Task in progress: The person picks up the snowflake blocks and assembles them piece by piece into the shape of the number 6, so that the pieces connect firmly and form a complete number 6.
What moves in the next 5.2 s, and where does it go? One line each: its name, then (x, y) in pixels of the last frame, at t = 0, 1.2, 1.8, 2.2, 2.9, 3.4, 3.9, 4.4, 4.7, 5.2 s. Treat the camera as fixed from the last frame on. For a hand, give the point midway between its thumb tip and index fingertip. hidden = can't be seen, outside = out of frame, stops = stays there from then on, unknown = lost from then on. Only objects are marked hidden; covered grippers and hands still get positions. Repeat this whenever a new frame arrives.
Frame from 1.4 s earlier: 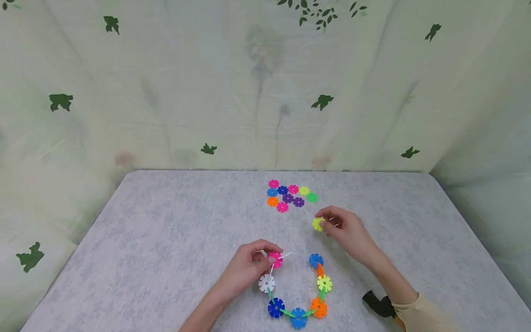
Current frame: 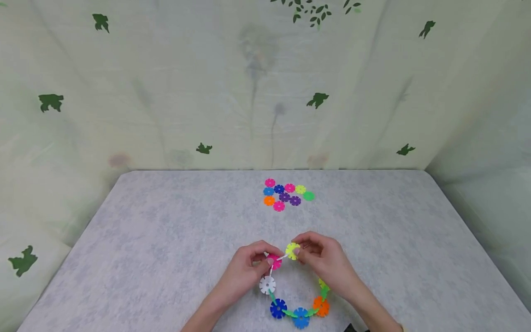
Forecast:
yellow snowflake block: (293, 251) (277, 256) stops
green snowflake block: (309, 196) (309, 196) (308, 195) (309, 196) (318, 211) (312, 232) (297, 249) (287, 258) (290, 257) (291, 255)
right hand: (286, 247) (296, 217) (302, 194) (303, 196) (312, 208) (305, 229) (291, 248) (284, 257) (286, 253) (293, 252)

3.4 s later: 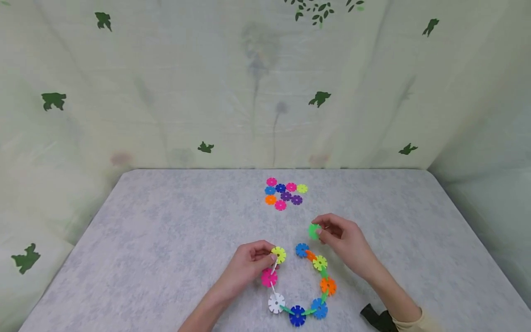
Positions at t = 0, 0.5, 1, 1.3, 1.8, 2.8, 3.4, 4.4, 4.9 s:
multicolored snowflake block assembly: (299, 286) (300, 286) (298, 290) (298, 290) (297, 289) (286, 269) (287, 266) stops
yellow snowflake block: (279, 255) (280, 256) (280, 259) (281, 258) (280, 256) (272, 243) stops
green snowflake block: (314, 231) (299, 248) (288, 257) (291, 256) (292, 254) (285, 245) stops
left hand: (271, 255) (272, 250) (272, 254) (273, 253) (273, 251) (268, 241) stops
right hand: (306, 228) (292, 247) (285, 256) (287, 252) (295, 251) (290, 241) (290, 241) (288, 199) (293, 202)

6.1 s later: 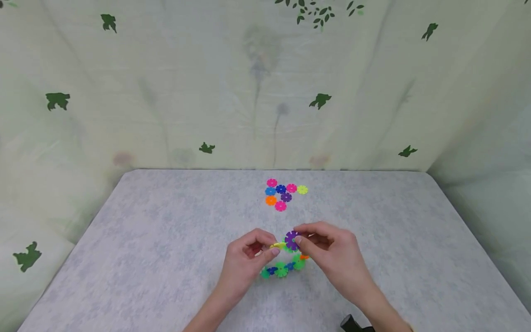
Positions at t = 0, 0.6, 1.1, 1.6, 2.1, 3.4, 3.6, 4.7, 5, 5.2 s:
yellow snowflake block: (278, 245) (280, 247) (267, 237) (270, 238) (270, 241) (276, 244) (276, 244) (274, 243) stops
purple snowflake block: (292, 241) (289, 243) (278, 232) (280, 236) (280, 238) (287, 242) (286, 243) (285, 241) stops
yellow snowflake block: (303, 190) (303, 190) (303, 190) (303, 190) (302, 190) (308, 224) (303, 233) (294, 232) stops
right hand: (287, 236) (281, 240) (294, 219) (300, 189) (295, 189) (302, 219) (297, 228) (285, 233) (295, 210) (293, 198)

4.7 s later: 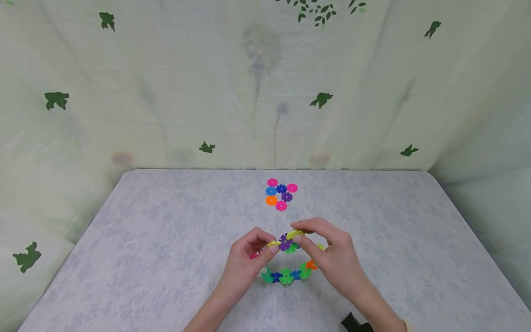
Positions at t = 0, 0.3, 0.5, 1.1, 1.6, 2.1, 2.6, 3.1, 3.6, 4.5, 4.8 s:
green snowflake block: (292, 248) (291, 247) (289, 245) (289, 244) (288, 244) (288, 244) (289, 244) (283, 246) (283, 250) (284, 250) (277, 243)
purple snowflake block: (285, 242) (284, 241) (283, 239) (282, 239) (282, 238) (282, 238) (282, 239) (276, 240) hidden hidden (272, 239)
yellow snowflake block: (295, 234) (294, 234) (293, 231) (292, 230) (291, 230) (291, 230) (292, 232) (283, 230) (285, 237) (286, 236) (276, 228)
pink snowflake block: (292, 188) (292, 188) (292, 188) (292, 187) (295, 190) (308, 198) (311, 214) (306, 225) (298, 229) (296, 232) (285, 220)
left hand: (271, 243) (269, 242) (268, 240) (267, 239) (267, 239) (267, 239) (267, 240) (268, 238) (274, 238) (278, 238) (269, 230)
right hand: (286, 234) (296, 211) (294, 198) (284, 186) (286, 190) (297, 197) (301, 209) (298, 220) (289, 223) (286, 222) (289, 199)

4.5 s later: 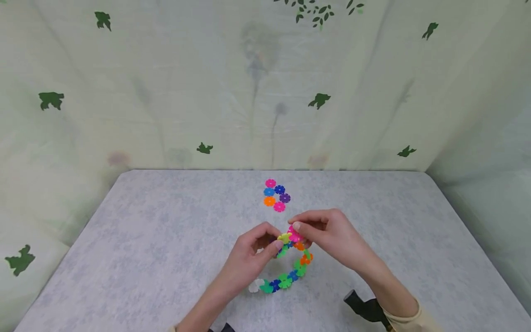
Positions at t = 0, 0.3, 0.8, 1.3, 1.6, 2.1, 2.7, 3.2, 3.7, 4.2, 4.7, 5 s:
multicolored snowflake block assembly: (281, 265) (278, 263) (279, 258) (285, 275) (284, 270) (289, 276) (289, 282) (289, 283) (287, 283) (285, 285) (288, 287) (289, 287)
yellow snowflake block: hidden hidden (262, 242) (270, 247) (271, 243) (273, 249) (274, 254) (274, 254) (270, 255) (266, 259) (269, 261) (271, 260)
green snowflake block: (282, 252) (275, 245) (273, 237) (283, 246) (282, 243) (286, 248) (287, 254) (286, 253) (282, 254) stops
purple snowflake block: hidden (270, 240) (267, 232) (278, 238) (279, 235) (282, 241) (283, 247) (282, 247) (277, 247) stops
yellow snowflake block: (285, 238) (275, 229) (272, 220) (283, 227) (284, 225) (288, 230) (290, 237) (290, 237) (286, 240) (278, 241) stops
pink snowflake block: (295, 233) (284, 221) (277, 209) (290, 217) (291, 217) (295, 222) (296, 229) (295, 230) (292, 232) (285, 233) (282, 229) (283, 228)
pink snowflake block: (280, 207) (280, 207) (279, 205) (284, 209) (293, 215) (306, 213) (304, 218) (302, 220) (298, 223) (290, 223) (285, 218) (286, 218)
left hand: (276, 240) (267, 231) (263, 221) (273, 226) (275, 224) (280, 229) (282, 236) (282, 235) (285, 225) (281, 224) (276, 222) (278, 221)
right hand: (284, 224) (288, 201) (273, 202) (276, 210) (284, 213) (296, 209) (297, 216) (293, 217) (291, 219) (281, 205) (276, 199) (279, 201)

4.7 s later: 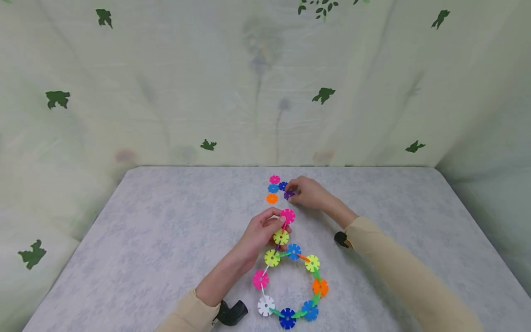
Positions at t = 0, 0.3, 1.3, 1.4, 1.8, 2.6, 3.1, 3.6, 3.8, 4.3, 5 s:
purple snowflake block: (289, 195) (292, 197) (308, 215) (307, 215) (303, 216) (299, 221) stops
orange snowflake block: (272, 198) (272, 198) (272, 198) (272, 198) (272, 198) (272, 198) (272, 198) (273, 200) (276, 200) (294, 201) (311, 218)
right hand: (279, 196) (282, 198) (302, 213) (301, 214) (298, 216) (287, 209) (267, 198) (266, 200) (269, 199) (287, 198) (304, 215)

